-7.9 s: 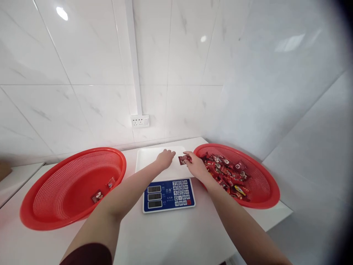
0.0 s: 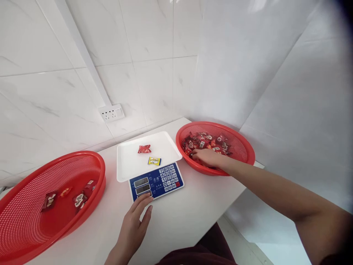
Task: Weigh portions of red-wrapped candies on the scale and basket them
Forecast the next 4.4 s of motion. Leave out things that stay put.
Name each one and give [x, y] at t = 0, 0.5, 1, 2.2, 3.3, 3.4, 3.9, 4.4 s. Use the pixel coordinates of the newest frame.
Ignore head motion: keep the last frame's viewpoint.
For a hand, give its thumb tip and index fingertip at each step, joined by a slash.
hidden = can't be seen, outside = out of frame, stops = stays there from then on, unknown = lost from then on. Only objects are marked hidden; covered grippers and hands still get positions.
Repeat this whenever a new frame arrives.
red perforated plastic basket: [51, 204] [51, 204] [51, 204] [51, 204] [51, 204] [51, 204] [51, 204] [29, 195]
large red packet with yellow lettering: hidden hidden [163, 177] [133, 162] stops
dark red candy packet: hidden hidden hidden [172, 170] [157, 149] stops
bright orange-red candy: hidden [214, 135] [174, 179] [182, 174] [164, 215] [164, 216] [177, 198] hidden
left hand: [150, 207]/[154, 200] [153, 203]/[157, 197] [165, 185]/[160, 169] [161, 211]/[165, 204] [164, 218]/[163, 209] [164, 219]/[164, 210] [159, 213]/[160, 203] [41, 226]/[51, 214]

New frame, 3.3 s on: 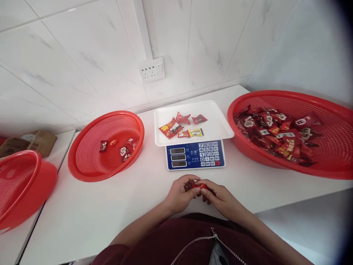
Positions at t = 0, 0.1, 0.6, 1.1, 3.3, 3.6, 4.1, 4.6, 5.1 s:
red perforated plastic basket: [106, 146] [106, 146] [106, 146] [90, 138] hidden [111, 138] [108, 140] stops
large red packet with yellow lettering: [171, 129] [171, 129] [171, 129] [171, 129] [171, 129] [171, 129] [172, 126] [126, 136] [126, 136]
small red and white candy: [184, 134] [184, 134] [184, 134] [184, 134] [184, 134] [184, 134] [184, 134] [184, 134] [145, 120]
bright orange-red candy: [202, 186] [202, 187] [223, 176] hidden hidden hidden hidden hidden hidden
left hand: [203, 189]/[200, 180] [204, 190]/[201, 182] [197, 183]/[198, 174] [101, 162]/[106, 156] unknown
right hand: [200, 188]/[192, 186] [201, 189]/[193, 189] [228, 174]/[217, 172] [289, 149]/[294, 131] [285, 151]/[283, 140] [281, 151]/[278, 140] [280, 155]/[276, 144] [270, 148]/[266, 139] [196, 135]/[187, 130]

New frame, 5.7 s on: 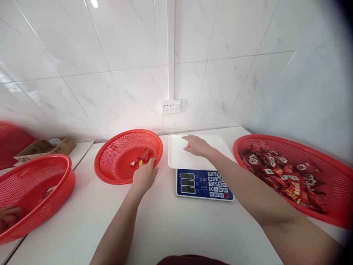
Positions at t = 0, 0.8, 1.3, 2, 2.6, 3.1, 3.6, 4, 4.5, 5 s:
red perforated plastic basket: [129, 156] [129, 156] [121, 157] stops
yellow candy packet: [171, 164] [124, 171] stops
red and white patterned packet: hidden hidden hidden hidden [279, 175] [218, 182] [211, 156] [206, 155] stops
red packet with gold label: hidden hidden hidden hidden hidden hidden hidden [205, 145] [195, 152] [195, 152]
handful of red candy packets: hidden hidden hidden hidden [261, 156] [200, 165] [188, 150] [194, 154] [218, 192] [310, 191]
left hand: [157, 167]/[154, 162] [156, 167]/[156, 161] [149, 164]/[148, 156] [207, 181]/[209, 170] [227, 178]/[219, 162] [197, 159]/[199, 158] [187, 145]/[184, 145] [192, 147]/[190, 146] [220, 190]/[215, 177] [315, 191]/[305, 175]
right hand: [182, 147]/[179, 137] [195, 149]/[195, 146] [204, 148]/[203, 131] unknown

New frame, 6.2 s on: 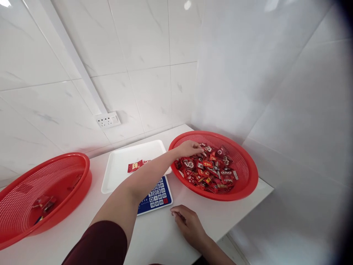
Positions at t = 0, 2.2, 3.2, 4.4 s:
left hand: [203, 153]/[200, 153] [92, 202]/[99, 199] [102, 198]/[108, 194] [77, 196]/[84, 191]
right hand: [176, 213]/[169, 214] [187, 171]/[183, 161] [198, 179]/[195, 168] [143, 158]/[144, 149]

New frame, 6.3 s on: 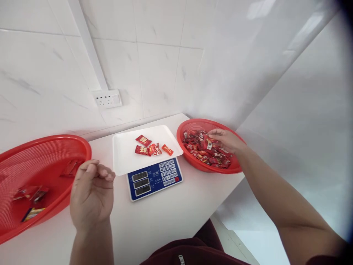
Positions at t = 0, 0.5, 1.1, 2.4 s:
red packet with white label: [208, 143] [148, 155] stops
left hand: [97, 165]/[97, 163] [92, 168]/[96, 167] [99, 165]/[103, 164] [107, 164]/[110, 161]
right hand: [208, 136]/[210, 134] [160, 140]/[159, 137] [182, 138]/[178, 133] [211, 159]/[212, 158]

